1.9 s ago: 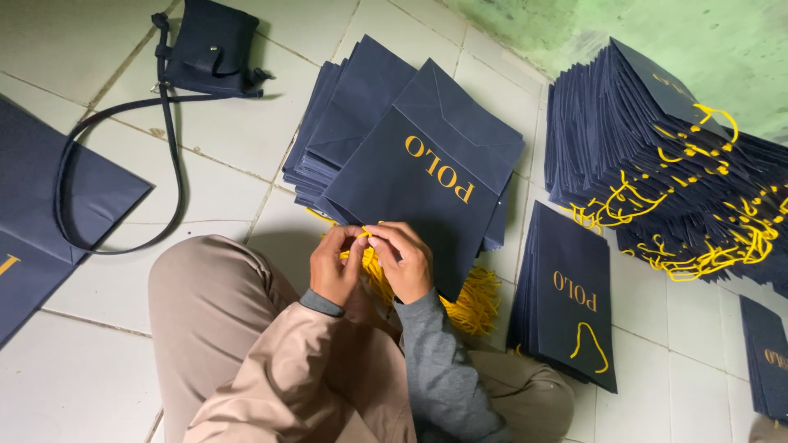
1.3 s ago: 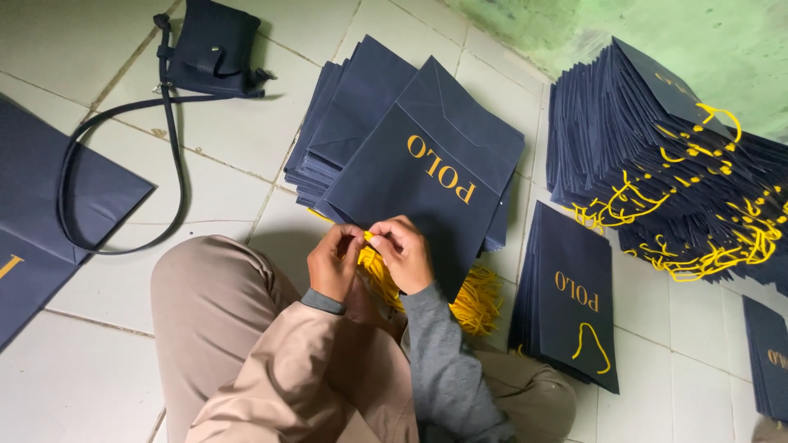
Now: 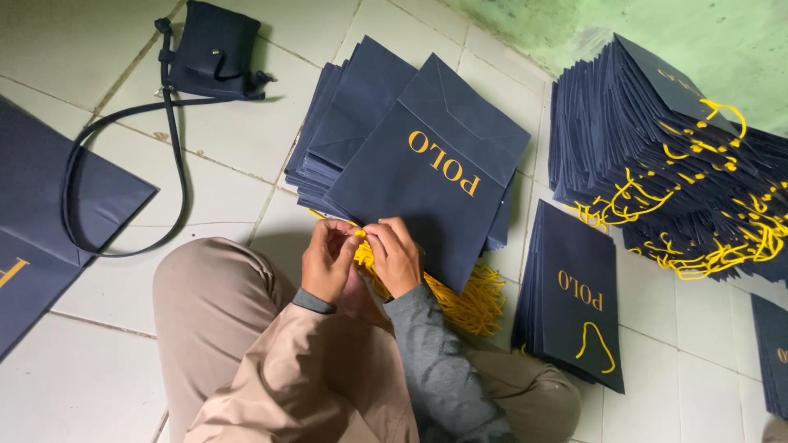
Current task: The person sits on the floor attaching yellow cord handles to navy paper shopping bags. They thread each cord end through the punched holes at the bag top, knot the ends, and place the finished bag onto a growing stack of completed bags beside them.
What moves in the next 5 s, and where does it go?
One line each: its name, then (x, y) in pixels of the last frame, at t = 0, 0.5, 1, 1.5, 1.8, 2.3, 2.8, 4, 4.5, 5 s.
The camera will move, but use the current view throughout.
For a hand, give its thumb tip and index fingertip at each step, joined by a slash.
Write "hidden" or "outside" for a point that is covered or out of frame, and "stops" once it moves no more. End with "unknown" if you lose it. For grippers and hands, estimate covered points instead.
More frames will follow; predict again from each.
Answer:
navy POLO paper bag: (432, 171) (436, 166) (434, 169) (438, 168) (434, 170) (435, 168) (431, 166) (422, 163) (513, 157) (478, 160)
yellow cord handle: (359, 234) (362, 232) (393, 225) (371, 237) (392, 224) (406, 227) (399, 236) (430, 212) hidden hidden
left hand: (357, 237)/(349, 229) (360, 243)/(359, 240) (375, 250)/(367, 239) (366, 246)/(364, 248) (376, 249)/(362, 232) (370, 238)/(365, 208) (392, 257)/(393, 227) (340, 262)/(337, 284) (420, 269)/(424, 250) (343, 214)/(346, 205)
right hand: (368, 234)/(364, 229) (375, 229)/(370, 228) (377, 235)/(368, 239) (376, 230)/(369, 232) (394, 231)/(397, 208) (422, 234)/(413, 239) (418, 249)/(417, 243) (344, 223)/(346, 177) (481, 247)/(514, 240) (418, 294)/(424, 279)

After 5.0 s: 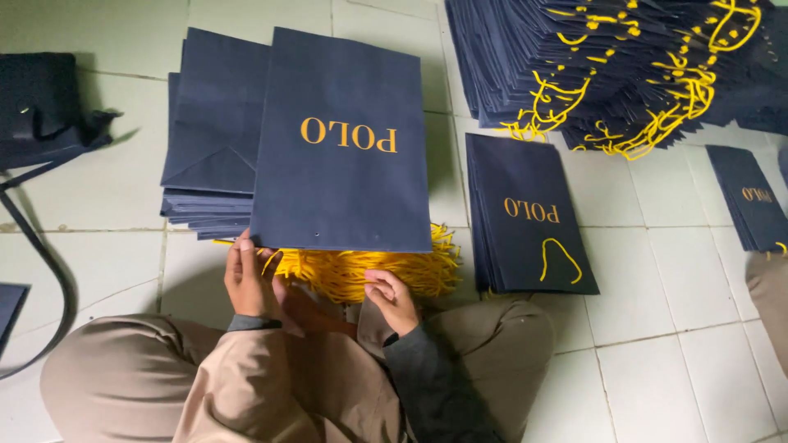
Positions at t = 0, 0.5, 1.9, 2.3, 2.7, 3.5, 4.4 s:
yellow cord handle: hidden hidden (388, 286) (360, 275) (351, 275) (338, 275) (343, 262)
left hand: (245, 243)/(248, 231) (306, 263)/(307, 255) (315, 294)/(320, 287) (284, 287)/(283, 282) (272, 281)/(271, 277) (252, 278)/(251, 280) (245, 263)/(248, 261)
right hand: (362, 289)/(365, 271) (418, 250)/(425, 228) (454, 282)/(453, 274) (433, 274)/(432, 263) (416, 271)/(412, 266) (418, 264)/(415, 259) (413, 266)/(411, 255)

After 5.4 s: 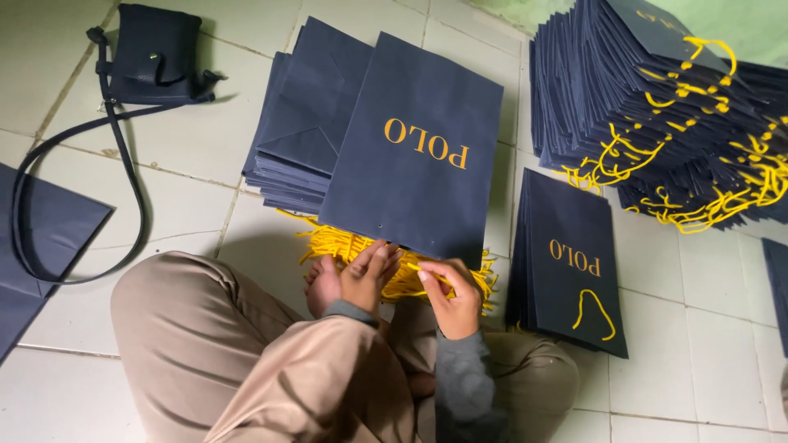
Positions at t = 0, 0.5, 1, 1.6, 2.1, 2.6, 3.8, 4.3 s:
navy POLO paper bag: (419, 153) (415, 166) (403, 167) (403, 169) stops
yellow cord handle: (416, 267) (404, 243) (398, 247) (391, 268) (400, 268) (397, 240) (405, 263) (389, 269)
right hand: (422, 273)/(419, 265) (393, 241)/(387, 233) (387, 242)/(381, 238) (384, 243)/(380, 241) (391, 241)/(392, 239) (392, 240)/(384, 233) (393, 236)/(392, 234) (377, 237)/(379, 239)

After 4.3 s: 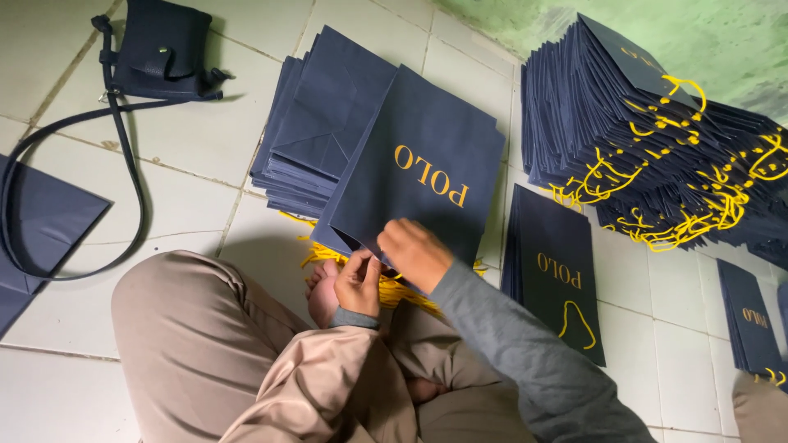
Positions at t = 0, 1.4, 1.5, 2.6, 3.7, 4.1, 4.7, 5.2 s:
yellow cord handle: (396, 277) (397, 253) (396, 254) (393, 251) (401, 261) (401, 254) (403, 244) (405, 246)
right hand: (386, 244)/(388, 246) (391, 263)/(383, 239) (392, 264)/(381, 242) (393, 247)/(384, 233) (396, 256)/(385, 242) (398, 258)/(388, 241) (402, 255)/(400, 213) (405, 251)/(405, 213)

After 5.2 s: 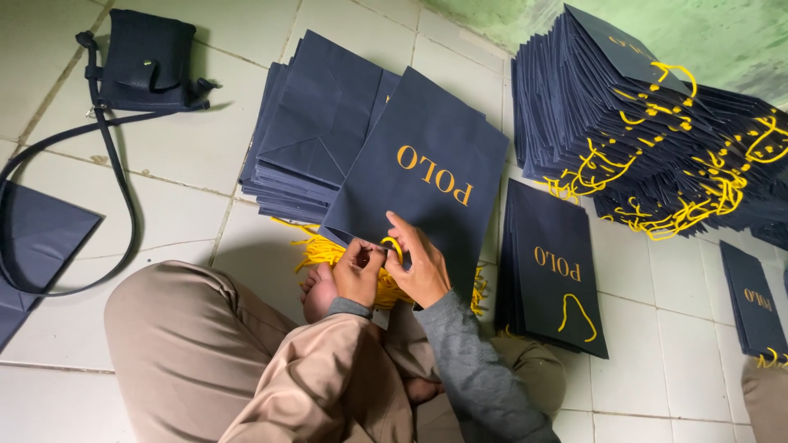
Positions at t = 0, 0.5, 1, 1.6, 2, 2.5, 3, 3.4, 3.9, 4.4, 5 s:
navy POLO paper bag: (424, 182) (425, 181) (425, 182) (428, 179) (436, 179) (436, 174) (427, 177) (407, 184) stops
yellow cord handle: (394, 245) (392, 255) (383, 247) (389, 254) (394, 251) (437, 277) (444, 256) (408, 238) (414, 232) (413, 227) (418, 226)
left hand: (381, 250)/(378, 253) (377, 251)/(378, 252) (381, 247)/(380, 247) (383, 276)/(387, 278) (377, 248)/(381, 259) (350, 235)/(349, 236) (398, 256)/(400, 256) (378, 277)/(364, 264) (380, 272)/(369, 262) (377, 273)/(372, 258) (381, 274)/(373, 255)
right hand: (392, 250)/(390, 211) (380, 251)/(384, 237) (387, 241)/(385, 235) (389, 238)/(387, 228) (396, 264)/(389, 233) (463, 311)/(457, 289) (491, 288)/(491, 266) (428, 256)/(428, 237) (401, 277)/(397, 264) (393, 280)/(398, 267) (420, 263)/(421, 252)

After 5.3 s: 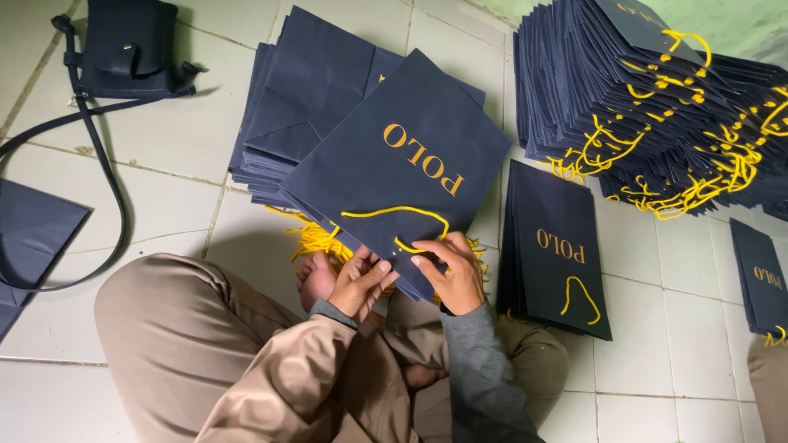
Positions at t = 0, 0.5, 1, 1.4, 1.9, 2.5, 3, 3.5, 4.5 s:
yellow cord handle: (416, 210) (408, 212) (405, 212) (405, 213) (398, 215) (393, 217) (395, 217) (391, 215) (386, 206)
left hand: (388, 264)/(384, 235) (386, 268)/(383, 239) (389, 269)/(384, 237) (392, 271)/(385, 236) (392, 270)/(387, 238) (396, 269)/(389, 250) (389, 262)/(390, 250) (387, 257)/(385, 253) (384, 250)/(383, 243)
right hand: (415, 258)/(413, 244) (411, 251)/(402, 238) (409, 262)/(401, 251) (409, 258)/(400, 254) (403, 257)/(396, 257) (392, 258)/(399, 260) (409, 261)/(401, 259) (403, 254)/(401, 255) (403, 251)/(394, 237)

